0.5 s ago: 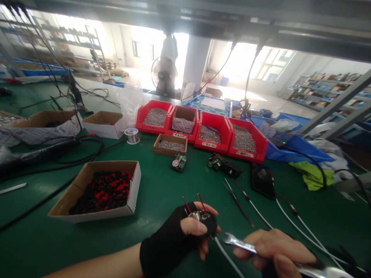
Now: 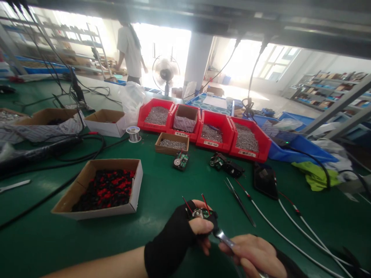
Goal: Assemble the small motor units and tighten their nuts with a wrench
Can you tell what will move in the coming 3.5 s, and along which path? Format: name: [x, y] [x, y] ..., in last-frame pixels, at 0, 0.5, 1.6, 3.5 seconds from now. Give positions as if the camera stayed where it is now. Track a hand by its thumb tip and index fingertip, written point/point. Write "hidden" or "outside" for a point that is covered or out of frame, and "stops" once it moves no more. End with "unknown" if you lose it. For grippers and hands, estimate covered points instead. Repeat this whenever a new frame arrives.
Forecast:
black motor unit with white cable: [204, 218] [210, 228] [209, 226] [202, 221]
silver open-ended wrench: hidden [256, 230] [249, 225] hidden
left hand: [212, 223]/[208, 211] [215, 241]/[216, 224] [213, 239]/[215, 219] [194, 219]/[222, 218]

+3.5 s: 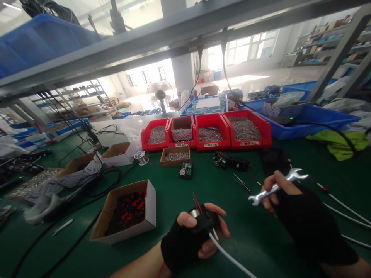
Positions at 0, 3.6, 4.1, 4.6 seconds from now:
white cable with red and black leads: [284, 200] [284, 200] [284, 200] [330, 208]

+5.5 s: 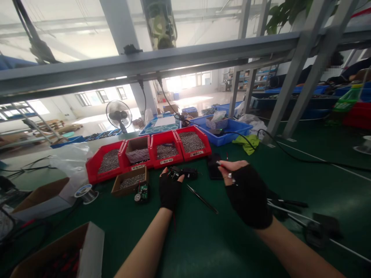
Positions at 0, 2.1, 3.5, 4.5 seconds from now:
silver open-ended wrench: [230, 176] [195, 249] [195, 231] [188, 247]
black motor unit with green circuit board: [173, 175] [163, 221] [168, 225] [174, 227]
white cable with red and black leads: [272, 205] [196, 247] [197, 233] [195, 232]
left hand: [181, 175]/[170, 168] [148, 205]/[164, 199] [176, 239]/[166, 215] [167, 226]/[175, 209]
right hand: [219, 172]/[216, 169] [187, 235]/[182, 241] [188, 229]/[176, 230] [168, 234]/[178, 238]

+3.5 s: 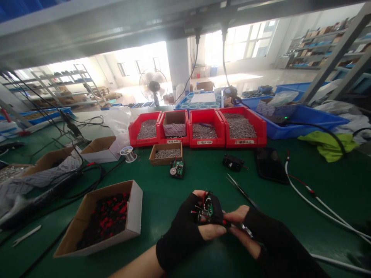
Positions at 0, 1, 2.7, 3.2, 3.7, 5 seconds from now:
silver open-ended wrench: [250, 233] [243, 249] [252, 254] [254, 251] hidden [273, 223]
black motor unit with green circuit board: [210, 210] [215, 213] [218, 217] [215, 215] [216, 216] [200, 221]
white cable with red and black leads: [233, 225] [231, 225] [232, 229] [235, 230] hidden [231, 256]
left hand: [225, 232]/[207, 198] [215, 214]/[214, 194] [221, 223]/[219, 200] [215, 214]/[215, 197] [218, 222]/[214, 198] [211, 242]/[197, 197]
right hand: [236, 225]/[225, 222] [221, 226]/[222, 229] [237, 234]/[231, 236] [234, 232]/[229, 231] unknown

